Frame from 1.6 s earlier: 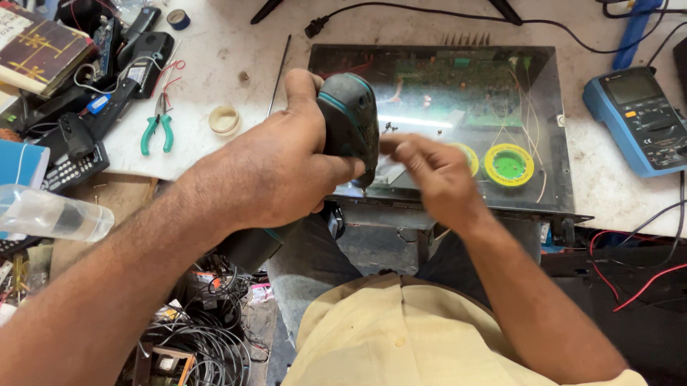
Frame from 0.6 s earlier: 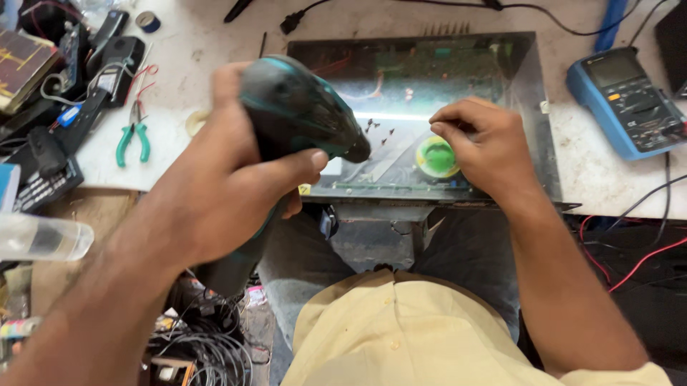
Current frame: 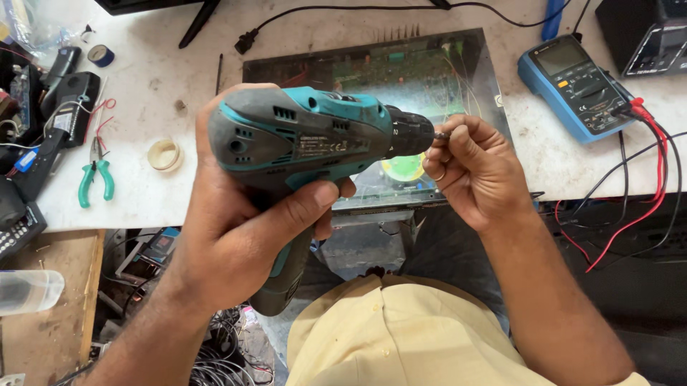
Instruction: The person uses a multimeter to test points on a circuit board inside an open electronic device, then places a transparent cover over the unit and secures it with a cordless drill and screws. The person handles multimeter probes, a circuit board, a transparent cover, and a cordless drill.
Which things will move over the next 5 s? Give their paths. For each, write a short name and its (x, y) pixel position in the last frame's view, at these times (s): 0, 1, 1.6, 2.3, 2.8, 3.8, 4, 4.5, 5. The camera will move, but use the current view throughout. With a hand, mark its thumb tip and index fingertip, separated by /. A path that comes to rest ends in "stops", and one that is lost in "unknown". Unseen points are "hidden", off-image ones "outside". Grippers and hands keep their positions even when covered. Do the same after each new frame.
teal and black cordless drill: (301, 150) (422, 150) (467, 149) (478, 142) (410, 130) (149, 190) (151, 185) (145, 164) (140, 47)
small dark screw: hidden hidden hidden hidden hidden (335, 114) (329, 115) (322, 94) hidden
left hand: (321, 186)/(277, 102) (431, 189)/(408, 95) (457, 193)/(430, 113) (453, 182)/(434, 114) (417, 176)/(395, 70) (160, 212)/(79, 137) (157, 216)/(80, 136) (174, 208)/(73, 122) (170, 67)/(140, 54)
right hand: (463, 131)/(451, 130) (458, 189)/(444, 165) (458, 216)/(456, 188) (460, 211)/(458, 196) (459, 199)/(458, 183) (350, 111)/(342, 99) (344, 106)/(335, 98) (333, 81)/(321, 85) (261, 13)/(236, 32)

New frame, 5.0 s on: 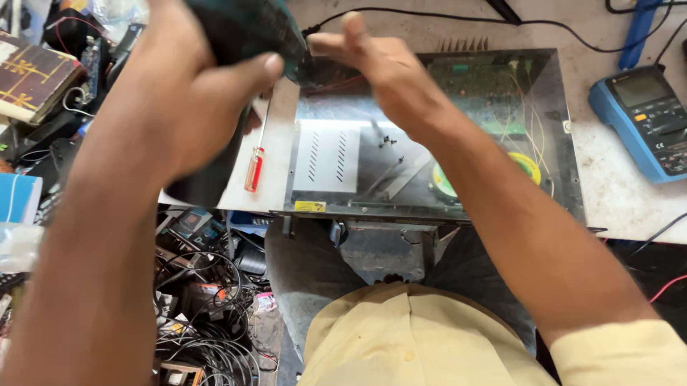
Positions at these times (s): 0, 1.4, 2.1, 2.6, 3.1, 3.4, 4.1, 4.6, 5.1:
teal and black cordless drill: (242, 48) (259, 38) (255, 36) (250, 44) (255, 50) (254, 48) (305, 11) (308, 9) (330, 17)
small dark screw: (400, 160) (400, 160) (400, 160) (400, 160) (400, 160) (394, 159) (447, 22) (446, 16) (373, 30)
left hand: (267, 71)/(239, 54) (285, 12)/(263, 15) (276, 8)/(264, 15) (272, 11)/(261, 30) (276, 17)/(263, 40) (281, 15)/(265, 38) (313, 19)/outside (322, 27)/outside outside
right hand: (360, 24)/(318, 36) (317, 16)/(285, 33) (313, 23)/(301, 42) (362, 39)/(355, 24) (433, 126)/(429, 114) (398, 158)/(399, 151) (452, 21)/(445, 21) (473, 3)/(455, 14) outside

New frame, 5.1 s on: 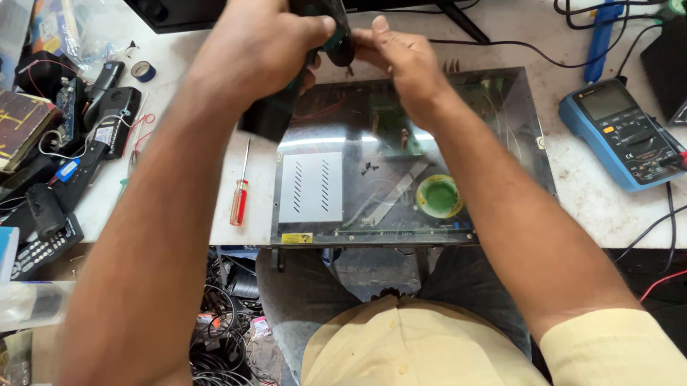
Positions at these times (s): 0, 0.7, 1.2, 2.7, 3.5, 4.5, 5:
teal and black cordless drill: (306, 64) (316, 53) (320, 45) (314, 45) (489, 36) (618, 52) (586, 112)
small dark screw: hidden hidden hidden (368, 160) (600, 33) (643, 94) (655, 112)
left hand: (328, 26)/(316, 38) (335, 15)/(328, 30) (349, 7)/(333, 21) (339, 7)/(324, 30) (518, 8)/outside (650, 55)/(623, 29) (638, 96)/(626, 103)
right hand: (380, 22)/(349, 31) (381, 24)/(350, 33) (387, 24)/(351, 35) (373, 168)/(376, 157) (603, 40)/(594, 40) (667, 99)/(656, 94) outside/(671, 116)

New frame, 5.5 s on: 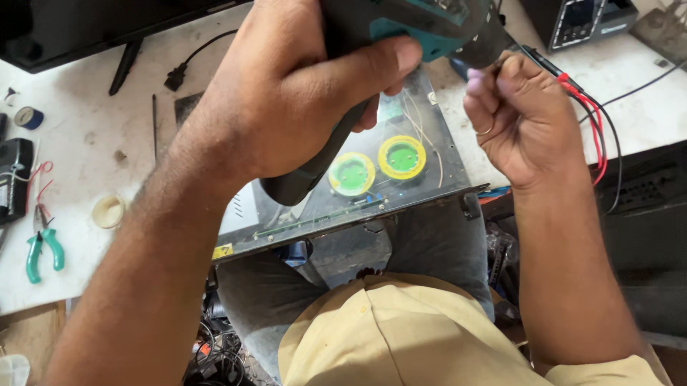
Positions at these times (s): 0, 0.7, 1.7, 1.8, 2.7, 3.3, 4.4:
teal and black cordless drill: (381, 54) (386, 60) (383, 29) (381, 29) (385, 35) (389, 27) (395, 15)
small dark screw: (497, 68) hidden (431, 38) (429, 39) hidden hidden hidden
left hand: (407, 61)/(397, 56) (428, 25)/(420, 25) outside outside (410, 10)/outside outside outside
right hand: (511, 68)/(509, 77) (484, 33)/(440, 19) (423, 49)/(422, 39) (425, 48)/(424, 40) (431, 79)/(439, 8) (423, 78)/(430, 6) (415, 80)/(420, 22)

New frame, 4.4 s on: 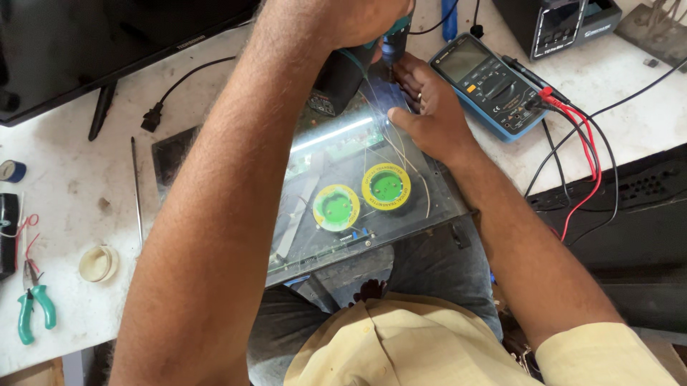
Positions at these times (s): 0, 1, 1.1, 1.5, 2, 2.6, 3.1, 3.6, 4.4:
teal and black cordless drill: (360, 56) (214, 132) (156, 153) (23, 266) (83, 196) (98, 150) outside outside (110, 159)
small dark screw: hidden hidden hidden (253, 207) (279, 100) (313, 54) (291, 136) (275, 196) (275, 196)
small dark screw: hidden hidden hidden hidden (235, 221) (235, 221) (235, 221) (221, 140) (286, 51)
left hand: outside/(389, 23) (236, 56)/(242, 68) (160, 110)/(145, 107) (68, 263)/outside (98, 205)/(14, 164) (97, 161)/(14, 103) (24, 228)/outside (13, 247)/outside (113, 157)/(27, 101)
right hand: (390, 115)/(390, 54) (349, 145)/(340, 114) (303, 192)/(293, 172) (244, 219)/(239, 210) (280, 108)/(272, 103) (318, 59)/(306, 58) (264, 220)/(251, 209) (238, 135)/(232, 132) (308, 41)/(299, 51)

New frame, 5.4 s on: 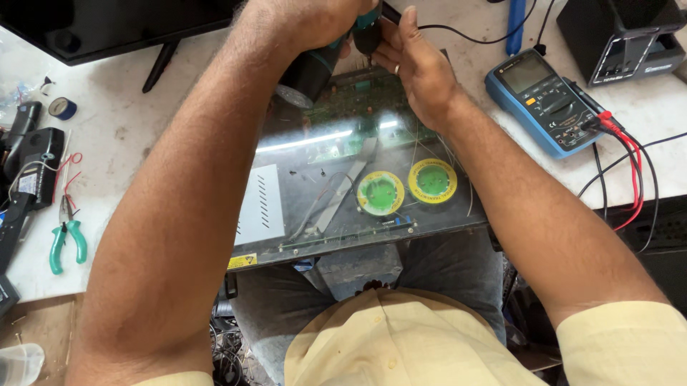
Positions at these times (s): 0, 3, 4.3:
teal and black cordless drill: (327, 54) (274, 90) (100, 153)
left hand: outside/(352, 11) (276, 45)/outside (141, 176)/(122, 176)
right hand: (413, 17)/(364, 15) (385, 68)/(373, 47) (366, 85)/(363, 68)

